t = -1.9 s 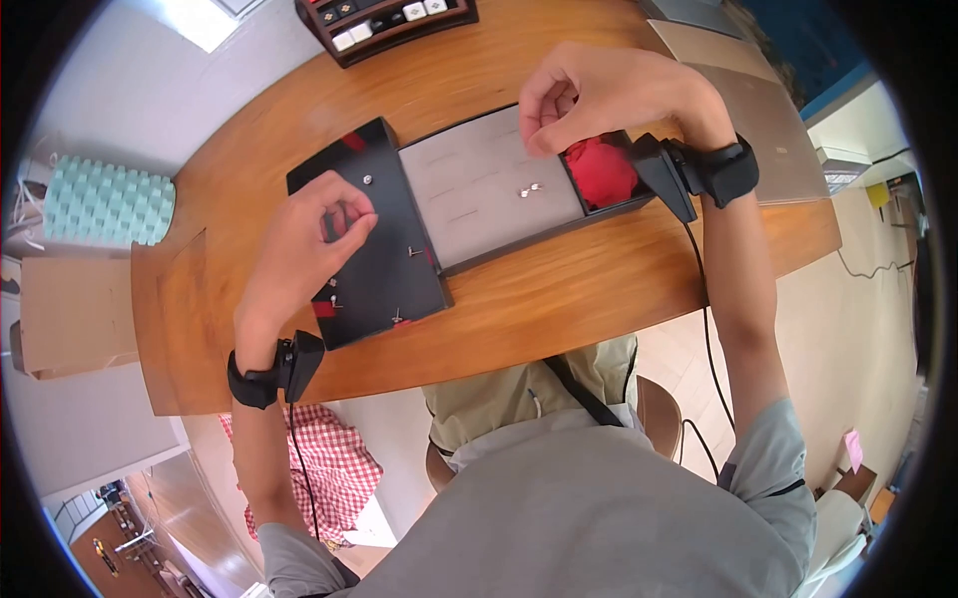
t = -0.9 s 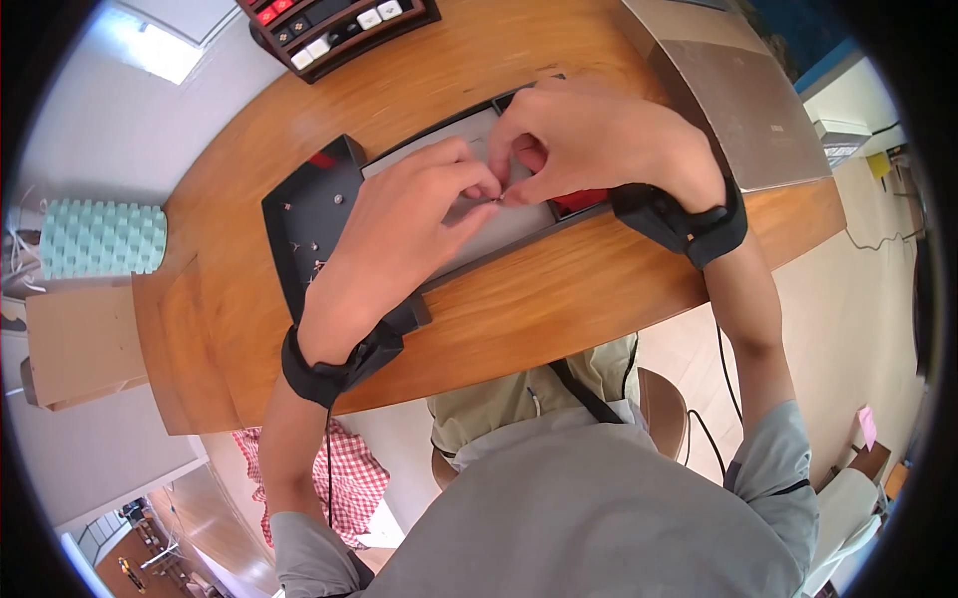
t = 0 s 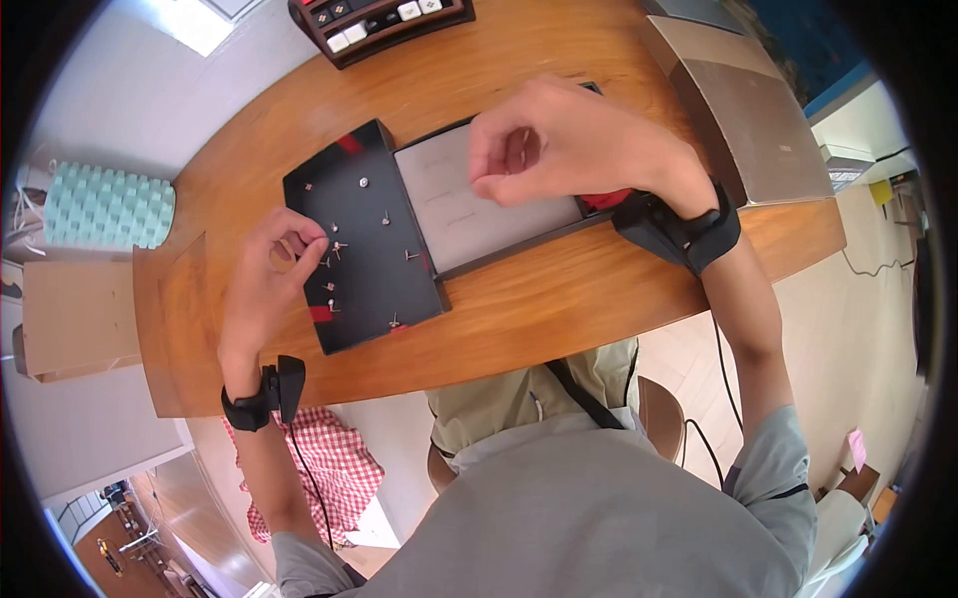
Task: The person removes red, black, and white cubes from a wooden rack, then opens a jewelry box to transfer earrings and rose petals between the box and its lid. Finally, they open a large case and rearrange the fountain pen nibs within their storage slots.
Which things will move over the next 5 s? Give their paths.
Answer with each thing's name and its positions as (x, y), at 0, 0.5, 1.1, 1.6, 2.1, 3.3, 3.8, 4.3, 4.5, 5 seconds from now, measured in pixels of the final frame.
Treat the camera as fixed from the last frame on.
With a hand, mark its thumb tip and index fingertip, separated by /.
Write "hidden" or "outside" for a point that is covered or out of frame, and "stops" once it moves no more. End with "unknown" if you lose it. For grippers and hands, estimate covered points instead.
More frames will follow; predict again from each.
gray foam earring pad: (472, 205) (472, 205) (472, 205) (472, 195) (470, 191) (229, 248) (258, 272) (266, 260) stops
left hand: (322, 246)/(316, 242) (357, 152)/(358, 145) (353, 133)/(377, 129) (380, 151)/(402, 146) (379, 150)/(400, 141) (177, 260)/(192, 245) (219, 265)/(219, 259) (269, 271)/(249, 231) (259, 219)/(239, 184) (395, 84)/(411, 80)
right hand: (489, 184)/(490, 174) (401, 138)/(387, 127) (473, 129)/(472, 123) (479, 137)/(470, 125) (475, 123)/(470, 111) (469, 71)/(490, 66) (462, 130)/(480, 111) (476, 154)/(465, 123) (479, 160)/(475, 132) (481, 175)/(470, 146)

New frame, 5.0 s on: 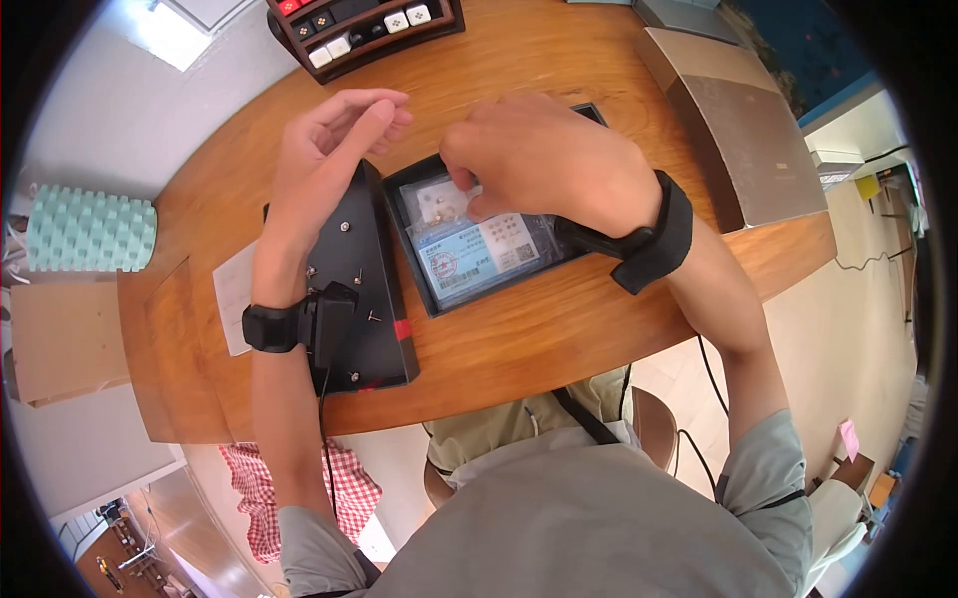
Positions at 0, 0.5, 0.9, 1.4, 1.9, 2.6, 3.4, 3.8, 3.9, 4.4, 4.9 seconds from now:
small clear bag with white card: (440, 205) (442, 205) (450, 212) (456, 191) (387, 110) (431, 137) hidden hidden hidden hidden hidden
blue certificate in plastic sleeve: (481, 253) (481, 253) (481, 253) (481, 253) (481, 253) (482, 253) (438, 115) (425, 120) (438, 129) stops
white barcode tag: hidden hidden hidden hidden (454, 204) (454, 204) (454, 204) (466, 201) (468, 200) (462, 214) (423, 113)
left hand: (385, 109)/(401, 102) (405, 127)/(415, 125) (432, 145)/(438, 142) (439, 160)/(437, 155) (389, 108)/(382, 94) (405, 130)/(408, 117) (401, 113)/(396, 96) (390, 120)/(381, 102) (394, 124)/(391, 107) (392, 117)/(393, 107) (418, 119)/(416, 114)
right hand: (476, 205)/(465, 174) (487, 194)/(449, 164) (480, 216)/(476, 181) (471, 189)/(479, 158) (481, 176)/(478, 139) (489, 231)/(480, 196) (433, 51)/(436, 38) (492, 174)/(492, 156) (501, 171)/(495, 158) (489, 178)/(484, 166) (467, 92)/(455, 93)

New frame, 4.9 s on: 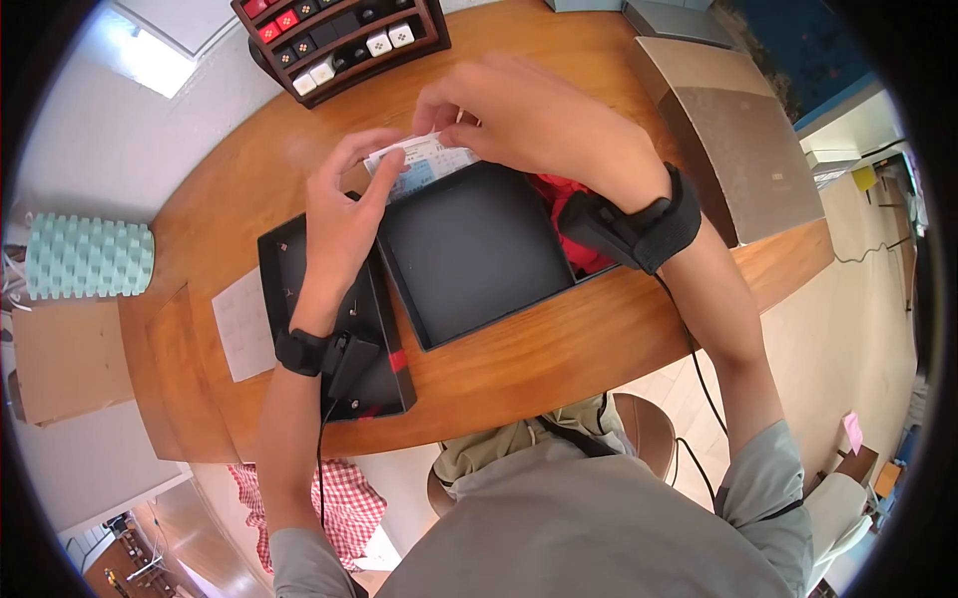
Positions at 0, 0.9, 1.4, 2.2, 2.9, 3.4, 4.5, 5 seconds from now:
black two-compartment jewelry box: (506, 244) (506, 244) (506, 244) (492, 236) (473, 254) (474, 252) (482, 255) (482, 255)
red rose petal layer: hidden hidden hidden (539, 178) (546, 123) (562, 135) (556, 138) hidden
red rose petal layer: hidden hidden hidden hidden (534, 192) (534, 192) (542, 205) (551, 119)
left hand: (402, 152)/(401, 144) (389, 156)/(392, 154) (427, 180)/(412, 170) (408, 197)/(393, 207) (399, 201)/(388, 215) (397, 203)/(387, 215) (400, 202)/(389, 209) (399, 202)/(381, 216)
right hand: (450, 122)/(438, 123) (481, 125)/(478, 110) (552, 138)/(551, 123) (552, 183)/(557, 154) (553, 131)/(549, 108) (566, 141)/(571, 127) (555, 183)/(551, 172) (575, 97)/(576, 85)

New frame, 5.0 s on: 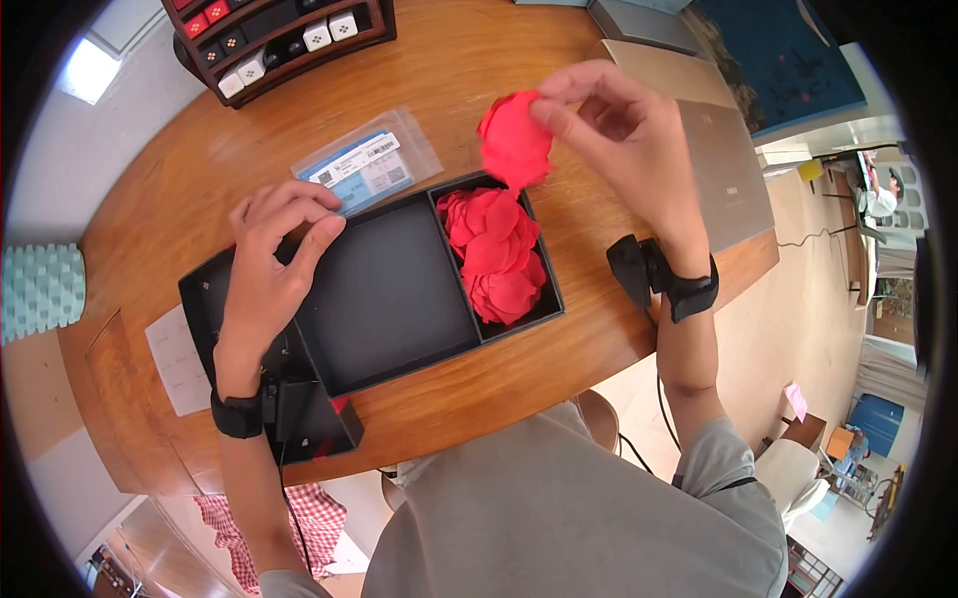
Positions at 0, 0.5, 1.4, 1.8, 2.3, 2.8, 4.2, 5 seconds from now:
red rose petal layer: (515, 141) (520, 156) (540, 161) stops
red rose petal layer: (493, 232) (493, 232) (493, 232) (493, 232) (495, 248) (506, 251) (566, 253) (566, 253)
right hand: (541, 111)/(542, 96) (539, 145)/(539, 124) (526, 148)/(525, 119) (503, 238)/(504, 201) (513, 253)/(498, 233) (511, 252)/(499, 234) (503, 222)/(508, 205) (553, 230)/(559, 206)

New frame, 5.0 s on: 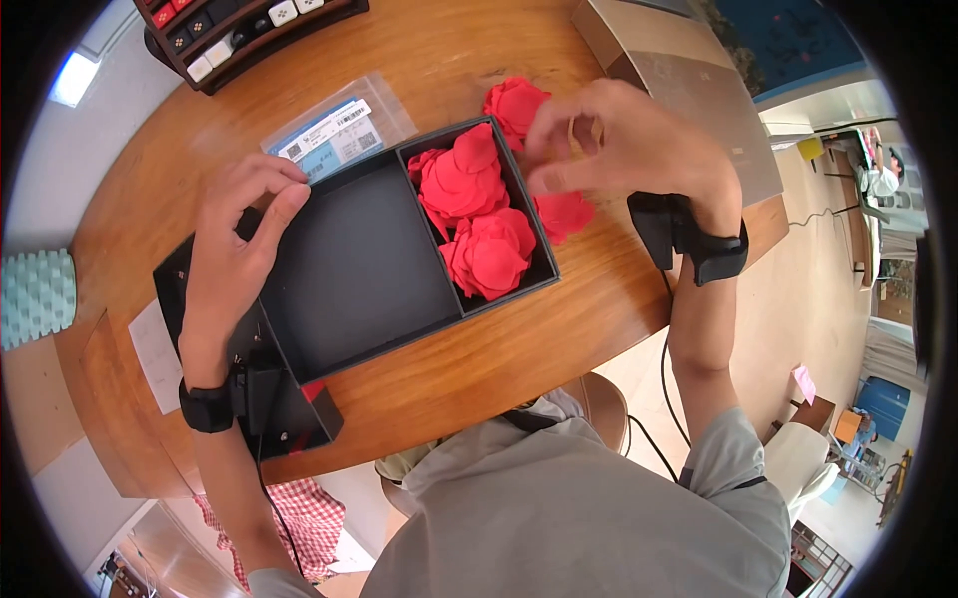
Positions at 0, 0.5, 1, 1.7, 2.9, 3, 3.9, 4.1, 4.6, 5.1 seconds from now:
red rose petal layer: (461, 179) (461, 178) (459, 177) (459, 193) (453, 203) (450, 200) (462, 179) (471, 159) (564, 204) (561, 211)
left hand: (302, 189)/(290, 196) (300, 188)/(289, 195) (299, 191)/(292, 197) (301, 190)/(290, 203) (298, 193)/(287, 208) (300, 191)/(290, 205) (479, 267)/(487, 235) (479, 263)/(484, 226) (482, 248)/(472, 228) (465, 221)/(452, 203)
right hand: (544, 185)/(550, 161) (485, 139)/(501, 111) (478, 128)/(496, 120) (465, 200)/(446, 158) (482, 201)/(475, 187) (480, 202)/(468, 189) (475, 186)/(456, 160) (494, 165)/(475, 144) (561, 193)/(555, 164) (550, 102)/(550, 90)

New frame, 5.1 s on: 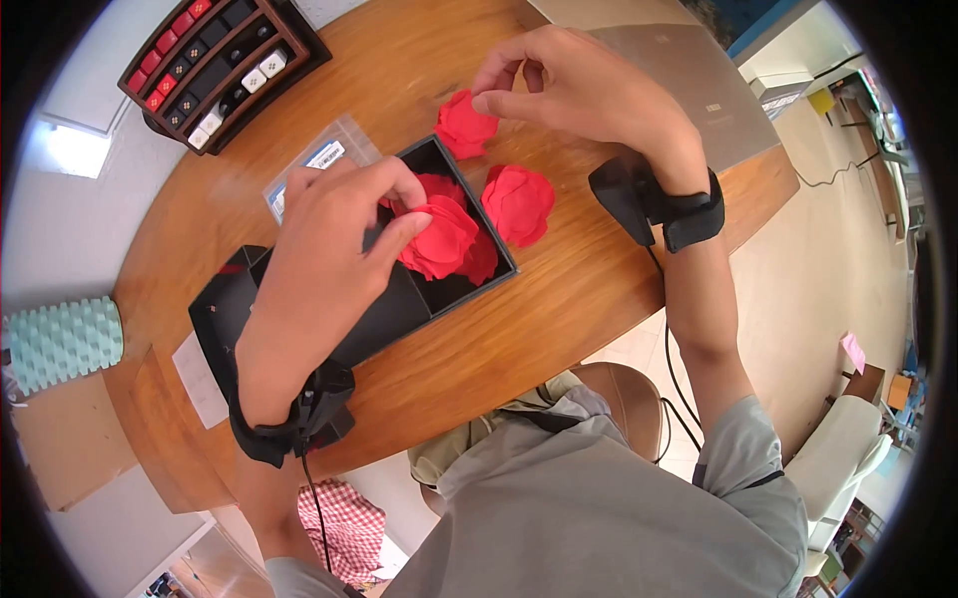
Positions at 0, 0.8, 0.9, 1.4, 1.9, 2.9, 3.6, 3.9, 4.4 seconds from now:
red rose petal layer: (436, 236) (448, 250) (447, 250) (452, 243) (472, 120) (441, 111) stops
red rose petal layer: hidden hidden hidden hidden (451, 239) (451, 239) (454, 233) (459, 241) (473, 210)
left hand: (419, 230)/(405, 217) (426, 257)/(438, 214) (428, 254)/(434, 216) (422, 252)/(421, 231) (469, 111)/(455, 103) (349, 129)/(361, 124) (336, 128)/(357, 125) (339, 132)/(361, 125) (359, 148)/(378, 139)
right hand: (483, 107)/(488, 95) (482, 106)/(479, 91) (477, 104)/(477, 92) (481, 107)/(476, 93) (499, 17)/(499, 7) (409, 169)/(408, 158) (443, 216)/(435, 204) (450, 223)/(442, 207) (465, 211)/(462, 189)

